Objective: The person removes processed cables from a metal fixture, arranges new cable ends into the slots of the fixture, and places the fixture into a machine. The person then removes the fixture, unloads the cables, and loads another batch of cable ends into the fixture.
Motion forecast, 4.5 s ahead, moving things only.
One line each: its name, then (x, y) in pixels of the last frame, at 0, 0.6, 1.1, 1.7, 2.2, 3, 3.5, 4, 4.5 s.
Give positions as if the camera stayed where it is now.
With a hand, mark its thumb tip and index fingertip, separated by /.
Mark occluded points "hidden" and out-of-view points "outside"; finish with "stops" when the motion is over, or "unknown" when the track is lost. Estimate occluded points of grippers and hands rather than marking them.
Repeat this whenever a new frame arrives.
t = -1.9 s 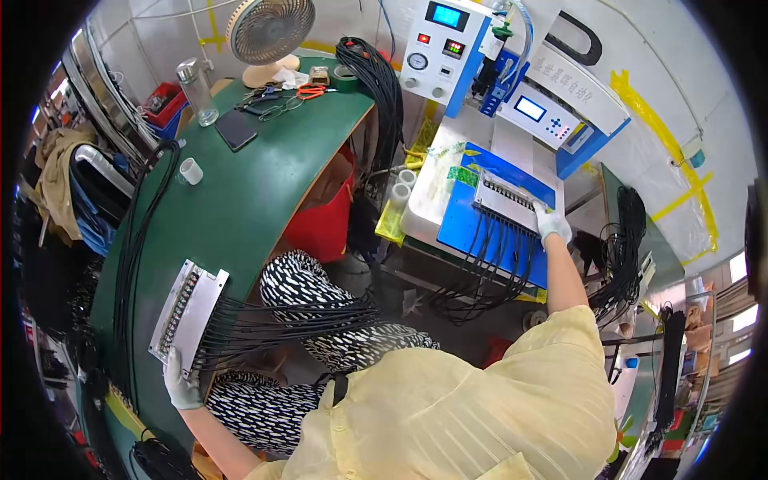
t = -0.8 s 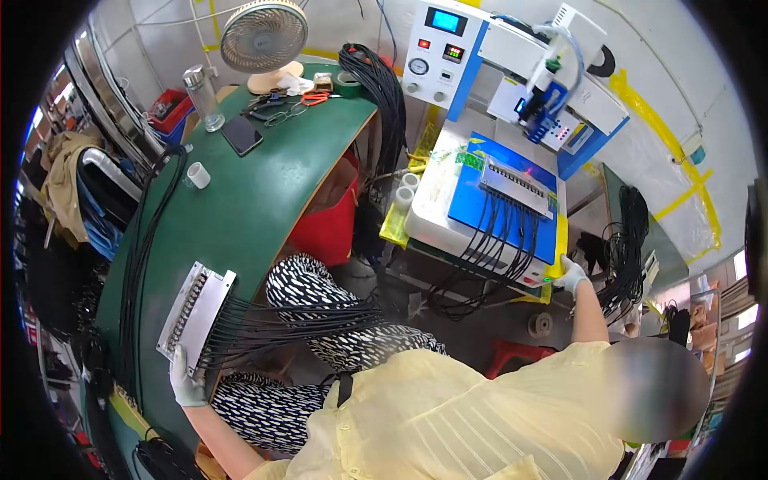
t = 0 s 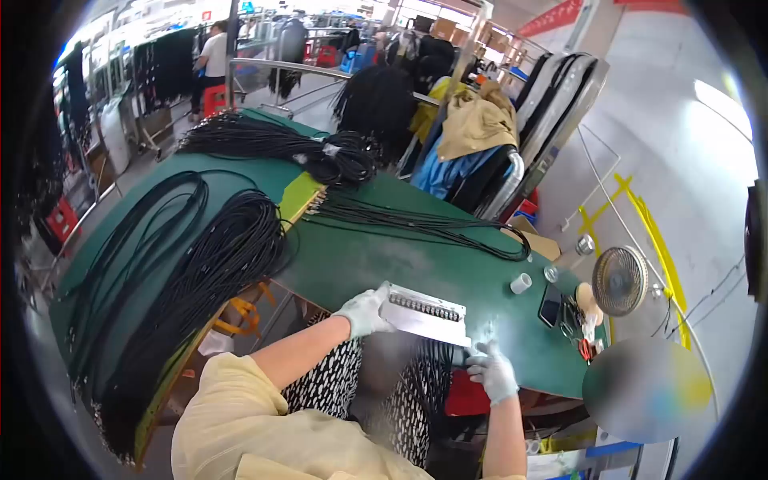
metal cable fixture: (425, 317) (443, 321) (420, 316) (422, 324) (415, 319) (407, 321) (409, 314) stops
bundle of black cables: (430, 372) (421, 350) (405, 334) (422, 366) (413, 356) (408, 364) (464, 382) (417, 395) (387, 360)
left hand: (392, 329)/(384, 282) (390, 324)/(391, 291) (311, 258)/(322, 228) (287, 228)/(349, 223) (388, 327)/(402, 272) (385, 329)/(399, 280) (389, 327)/(403, 279) (478, 387)/(485, 355) (470, 301)/(482, 325)
right hand: (495, 347)/(482, 349) (470, 328)/(473, 341) (463, 356)/(442, 332) (486, 387)/(456, 373) (406, 373)/(401, 350) (410, 368)/(398, 372) (466, 398)/(444, 399) (434, 408)/(419, 405) (435, 405)/(440, 396)

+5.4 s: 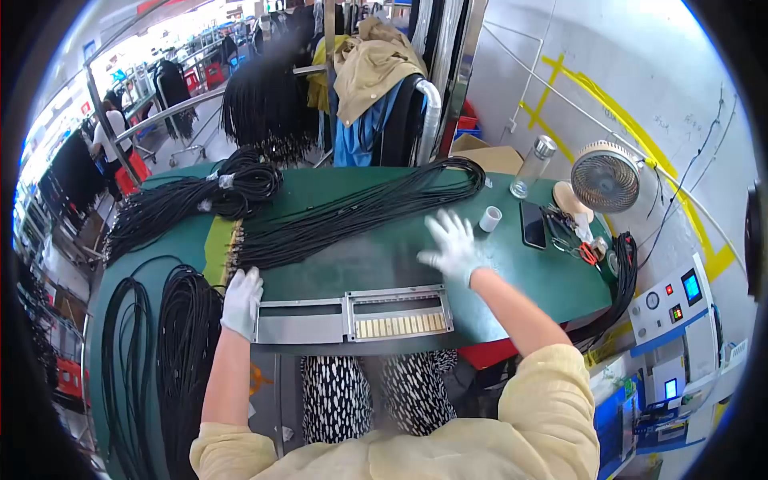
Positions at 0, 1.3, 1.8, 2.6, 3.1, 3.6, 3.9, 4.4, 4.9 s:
metal cable fixture: (378, 316) (376, 299) (382, 298) stops
bundle of black cables: (126, 366) (114, 395) (120, 374) stops
left hand: (252, 274)/(253, 265) (144, 325)/(141, 328) (136, 291)/(131, 293) (127, 289)/(129, 289) (131, 290)/(134, 288) (131, 292)/(134, 288) (134, 291)/(135, 288) (142, 293)/(134, 286) (136, 302)/(135, 299)
right hand: (423, 258)/(431, 217) (404, 265)/(406, 243) stops

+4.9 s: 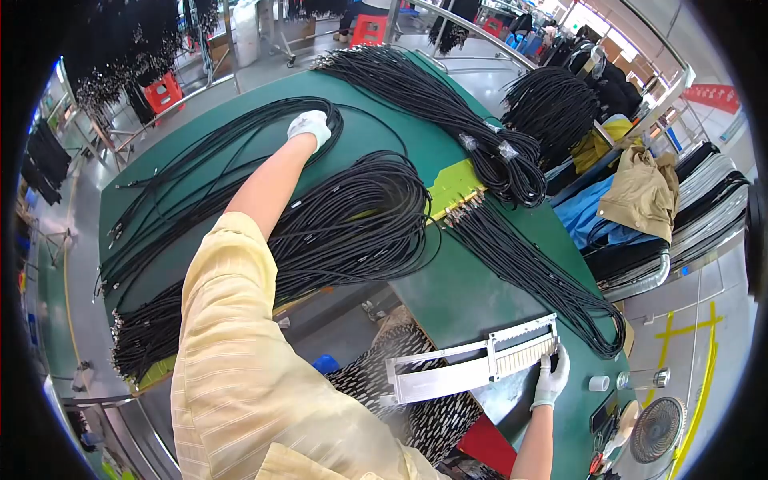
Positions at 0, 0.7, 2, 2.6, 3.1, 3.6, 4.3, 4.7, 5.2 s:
bundle of black cables: (234, 156) (234, 156) (223, 150) (192, 288) (157, 328) (471, 390) (560, 435) (571, 465) (571, 465)
left hand: (323, 130)/(322, 126) (327, 130)/(323, 122) (249, 33)/(256, 40) (285, 297)/(277, 267) (202, 241)/(207, 236) (110, 166)/(118, 153) (531, 409)/(548, 396) (564, 454)/(576, 439) (553, 437)/(566, 423)
right hand: (544, 355)/(560, 346) (544, 356)/(560, 346) (553, 355)/(564, 346) (245, 252)/(240, 240) outside/(178, 454) (583, 402)/(583, 387) (587, 455)/(603, 453) (579, 424)/(573, 416) (571, 411)/(559, 406)

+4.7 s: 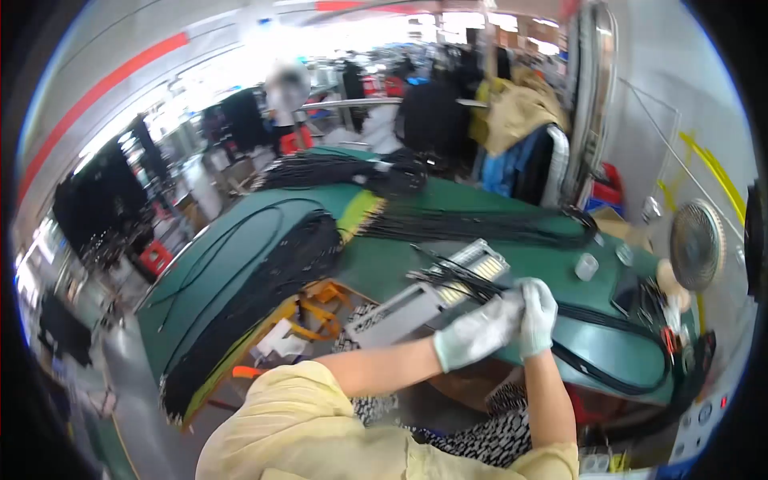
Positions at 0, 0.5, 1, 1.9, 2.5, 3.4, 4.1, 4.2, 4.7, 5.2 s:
left hand: (498, 300)/(535, 296) (493, 302)/(517, 293) (494, 336)/(513, 320) (370, 443)/(467, 221) (282, 410)/(431, 170) (366, 417)/(595, 301) (362, 416)/(619, 352) (362, 413)/(620, 356) (360, 400)/(631, 379) (373, 378)/(625, 395)
right hand: (530, 284)/(521, 283) (517, 282)/(505, 287) (535, 266)/(526, 282) (549, 271)/(545, 275) (530, 273)/(521, 271) stops

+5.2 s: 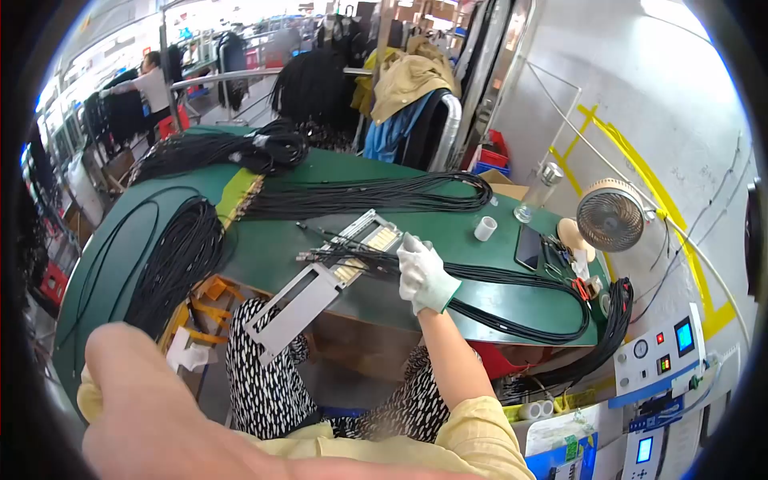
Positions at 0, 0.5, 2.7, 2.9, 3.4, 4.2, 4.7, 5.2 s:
left hand: outside/(659, 379) outside/(648, 387) outside (331, 466)/(412, 463) (384, 337)/(365, 292) (328, 274)/(328, 270) (333, 301)/(338, 291) (321, 275)/(338, 262)
right hand: (429, 244)/(419, 242) (426, 243)/(415, 241) (404, 242)/(386, 245) (412, 244)/(404, 249) (391, 244)/(392, 249) (361, 276)/(372, 257) (343, 283)/(346, 276) (324, 307)/(327, 301)

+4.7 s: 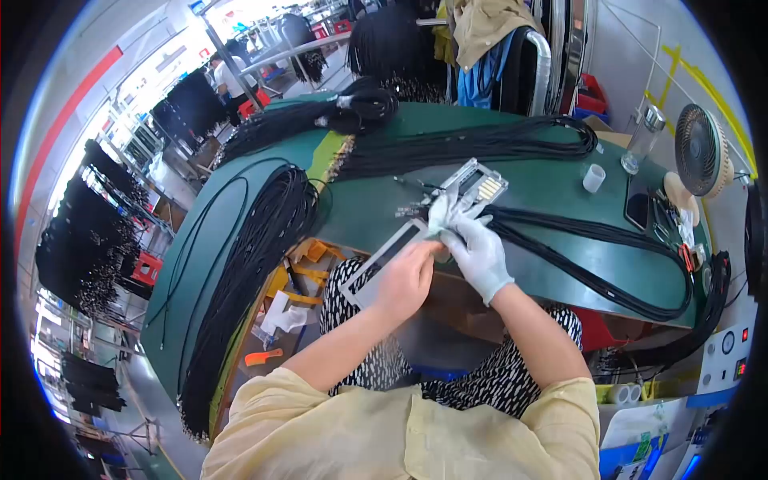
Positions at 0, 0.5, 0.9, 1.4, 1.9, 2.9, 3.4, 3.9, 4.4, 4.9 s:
metal cable fixture: (444, 210) (444, 210) (444, 210) (444, 210) (444, 210) (444, 210) (434, 229) (438, 235) (437, 247) (437, 247)
left hand: (432, 259)/(438, 248) (418, 231)/(437, 217) (421, 228)/(454, 238) (434, 278)/(457, 265) (444, 254)/(471, 245) (396, 188)/(420, 176) (397, 239)/(389, 233) (403, 262)/(397, 230) (398, 250)/(397, 236) (428, 229)/(423, 226)
right hand: (444, 239)/(446, 231) (421, 266)/(424, 260) (405, 283)/(412, 281) (397, 301)/(399, 299) (394, 310)/(397, 306) (399, 297)/(401, 291) (474, 225)/(484, 195) (476, 230)/(484, 215) (475, 236)/(479, 228) (471, 235)/(473, 228)

